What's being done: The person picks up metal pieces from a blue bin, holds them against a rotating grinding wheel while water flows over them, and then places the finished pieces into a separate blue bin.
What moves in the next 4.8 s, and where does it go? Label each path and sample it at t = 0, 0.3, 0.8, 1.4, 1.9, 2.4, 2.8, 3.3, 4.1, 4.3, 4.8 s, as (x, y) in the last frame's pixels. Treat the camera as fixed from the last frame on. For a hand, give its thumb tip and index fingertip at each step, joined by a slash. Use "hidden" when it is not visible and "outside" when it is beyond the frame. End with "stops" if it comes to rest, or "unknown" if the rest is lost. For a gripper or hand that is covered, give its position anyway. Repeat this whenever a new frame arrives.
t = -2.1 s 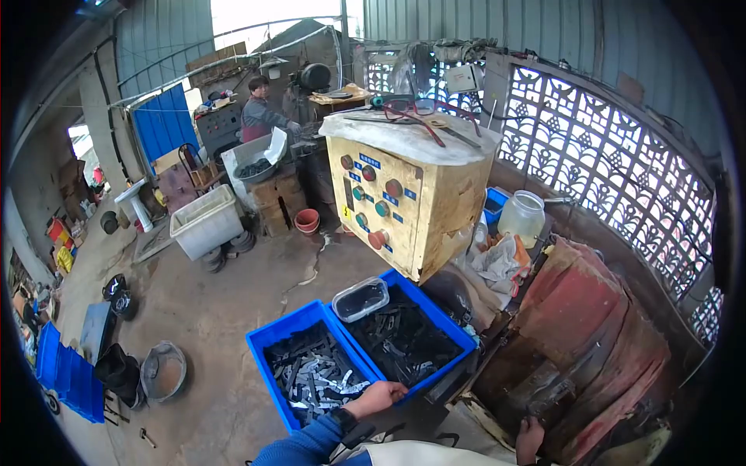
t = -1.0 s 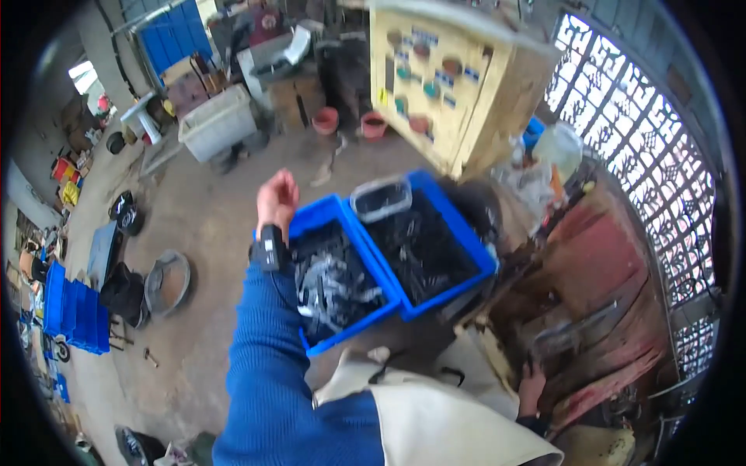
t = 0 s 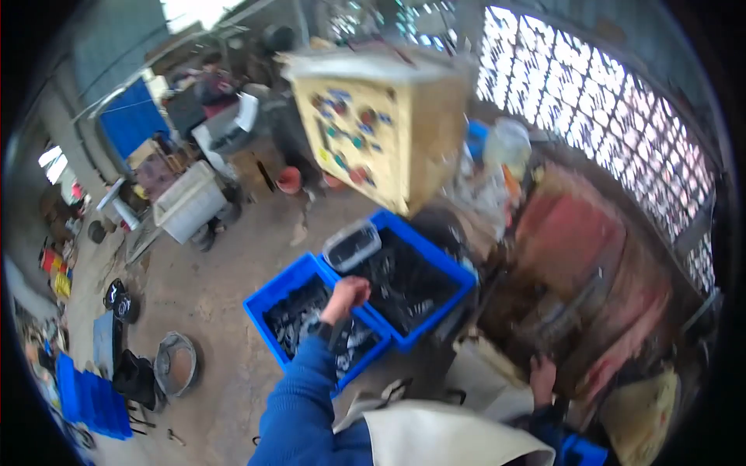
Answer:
bunch of dark metal blades: (539, 359) (542, 348) (542, 357) (548, 347) (593, 304) (597, 261) (594, 259) (596, 261) (599, 264) (592, 253) (593, 251)
dark metal blade: hidden hidden hidden hidden hidden (433, 306) (513, 292) hidden hidden hidden (515, 317)
left hand: (364, 284)/(367, 287) (377, 275)/(379, 276) (377, 272)/(380, 270) (378, 262)/(375, 257) (394, 286)/(398, 273) (431, 308)/(442, 304) (494, 308)/(505, 309) (497, 328)/(508, 331) (495, 334)/(508, 335) (490, 332)/(506, 329) (496, 324)/(504, 330)
right hand: (532, 359)/(537, 360) (538, 351)/(541, 352) (539, 355)/(543, 355) (541, 353)/(538, 353) (583, 309)/(584, 309) (595, 265)/(598, 272) (592, 266)/(595, 273) unknown

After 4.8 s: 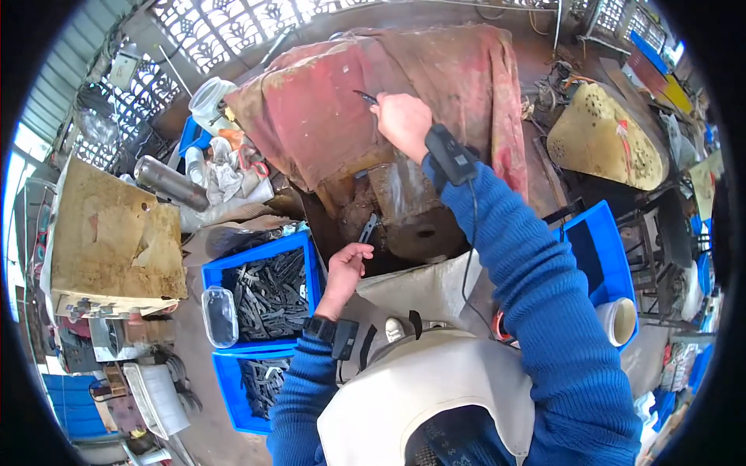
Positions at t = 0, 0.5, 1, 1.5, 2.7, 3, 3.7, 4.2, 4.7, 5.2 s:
bunch of dark metal blades: (367, 98) (435, 248) (443, 312) (459, 236) (459, 308) (448, 314) (421, 253) (368, 111) (363, 100) (529, 219)
dark metal blade: (368, 230) (352, 203) (366, 203) (381, 203) (408, 218) (408, 220) hidden hidden hidden hidden
left hand: (360, 255)/(372, 251) (349, 234)/(357, 224) (375, 231)/(373, 231) (378, 229)/(377, 239) (379, 220)/(394, 210) (376, 226)/(392, 217) (360, 237)/(358, 221) (366, 250)/(365, 242) (369, 251)/(369, 243) (359, 250)/(361, 245)
right hand: (372, 111)/(384, 110) (435, 255)/(438, 245) (451, 319)/(446, 306) (453, 250)/(442, 237) (451, 320)/(451, 301) (446, 325)/(444, 306) (421, 275)/(426, 257) (371, 132)/(376, 126) (367, 118)/(371, 114) (522, 226)/(525, 222)

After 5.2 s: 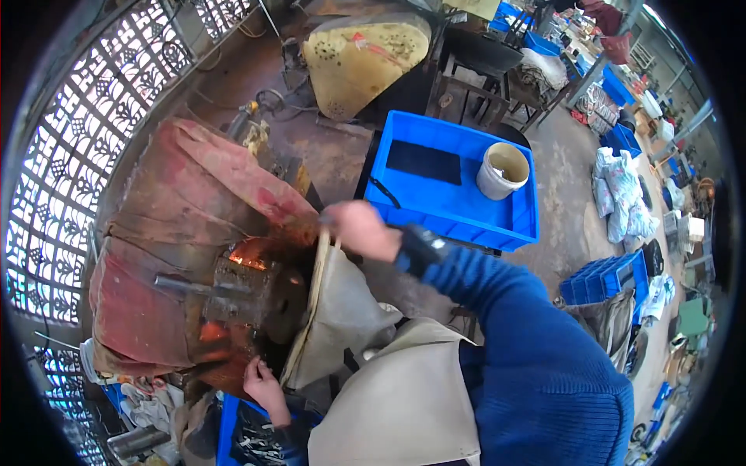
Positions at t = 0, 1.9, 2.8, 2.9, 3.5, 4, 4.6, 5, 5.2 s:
bunch of dark metal blades: (326, 219) (292, 332) (378, 186) (379, 190) (380, 163) (268, 237) (158, 272) (156, 275) (156, 278)
dark metal blade: hidden hidden hidden hidden hidden hidden (281, 451) (269, 417) hidden
left hand: (261, 366)/(260, 361) (275, 377)/(277, 368) (250, 417)/(249, 411) (254, 439)/(253, 434) (285, 457)/(281, 454) (281, 432)/(275, 425) (273, 451)/(261, 447) (256, 415)/(253, 408) (251, 387)/(250, 379)
right hand: (326, 231)/(327, 224) (300, 345)/(279, 329) (372, 195)/(374, 196) (380, 193)/(383, 195) (374, 171)/(377, 172) (268, 246)/(265, 236) (159, 283)/(162, 265) (162, 282)/(166, 271) (161, 284)/(165, 274)

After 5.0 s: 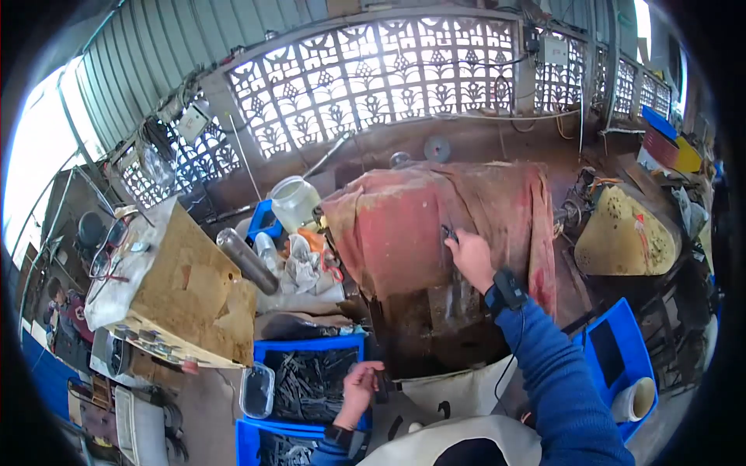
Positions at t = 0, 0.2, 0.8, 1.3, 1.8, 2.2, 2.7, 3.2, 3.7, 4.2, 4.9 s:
bunch of dark metal blades: (450, 234) (448, 235) (444, 237) (441, 239) (434, 239) (433, 241) (424, 234) (439, 237) stops
dark metal blade: (380, 382) hidden hidden hidden hidden hidden hidden (412, 330) stops
left hand: (373, 371)/(381, 366) (404, 357)/(413, 353) (413, 355)/(422, 351) (412, 355)/(420, 350) (407, 359)/(417, 351) (402, 359)/(413, 349) (395, 351)/(403, 347) (406, 355)/(416, 346) stops
right hand: (449, 242)/(458, 241) (448, 242)/(456, 242) (445, 243)/(456, 242) (447, 246)/(453, 244) (444, 248)/(448, 245) (445, 248)/(447, 245) (439, 241)/(443, 241) (442, 242)/(452, 241) stops

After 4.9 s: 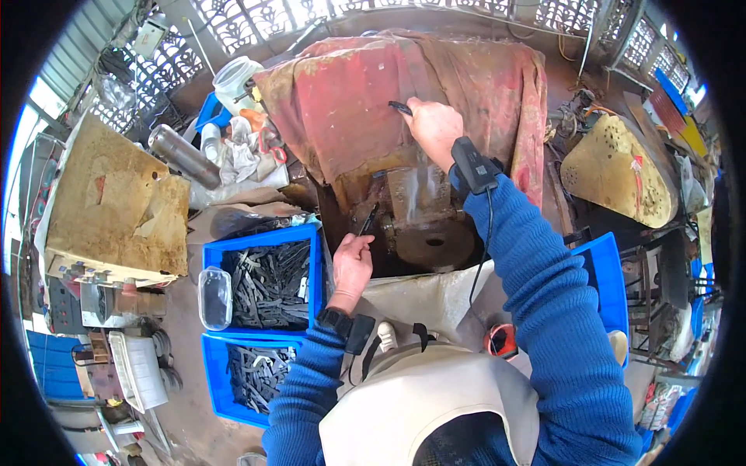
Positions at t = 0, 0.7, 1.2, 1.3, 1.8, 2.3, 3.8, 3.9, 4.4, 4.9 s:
bunch of dark metal blades: (401, 108) (452, 317) (478, 290) (483, 263) (461, 232) (471, 247) (460, 321) (462, 299) (429, 133) (420, 106)
dark metal blade: (367, 221) (383, 208) (394, 216) (396, 218) (409, 229) (425, 234) hidden hidden hidden hidden
left hand: (363, 250)/(371, 241) (373, 234)/(380, 218) (388, 237)/(380, 240) (390, 239)/(381, 242) (404, 251)/(396, 257) (394, 257)/(408, 237) (382, 230)/(397, 220) (370, 230)/(380, 220) (368, 263)/(373, 254) (370, 263)/(376, 253)
right hand: (403, 115)/(415, 114) (452, 319)/(450, 309) (459, 303)/(456, 295) (467, 285)/(463, 277) (451, 234)/(446, 221) (460, 267)/(456, 255) (459, 323)/(453, 305) (455, 303)/(454, 282) (417, 145)/(427, 135) (409, 118)/(416, 112)

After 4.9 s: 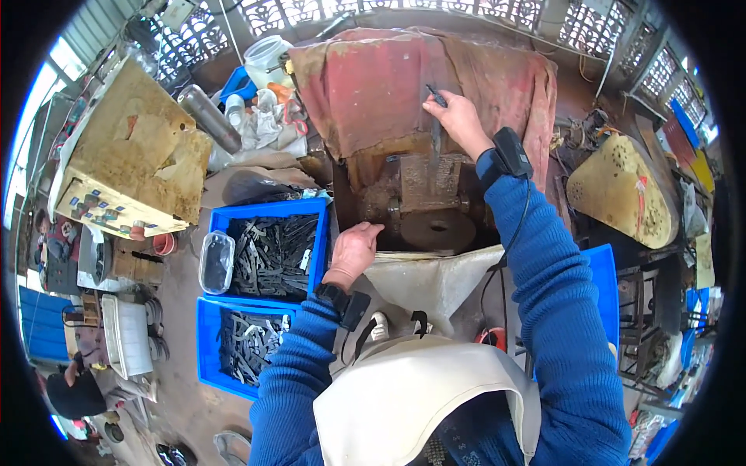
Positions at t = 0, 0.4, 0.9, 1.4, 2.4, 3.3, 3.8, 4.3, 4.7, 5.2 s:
bunch of dark metal blades: (437, 97) (443, 95) (468, 190) (473, 209) (485, 201) (459, 203) (473, 209) (464, 208) stops
dark metal blade: hidden hidden hidden hidden hidden hidden hidden (314, 234) (258, 267) (294, 282)
left hand: (374, 238)/(381, 229) (375, 238)/(383, 228) (318, 265)/(323, 257) (298, 289)/(301, 280) (268, 329)/(266, 323) (254, 348)/(254, 345) (251, 347)/(251, 344) (308, 250)/(311, 239) (266, 276)/(266, 269) (293, 289)/(292, 285)
right hand: (426, 106)/(433, 102) (430, 104)/(436, 99) (457, 198)/(459, 200) (469, 215)/(472, 214) (478, 208)/(484, 209) (452, 215)/(454, 218) (481, 197)/(460, 211) (464, 208)/(453, 213) (463, 213)/(458, 211) (464, 215)/(461, 215)

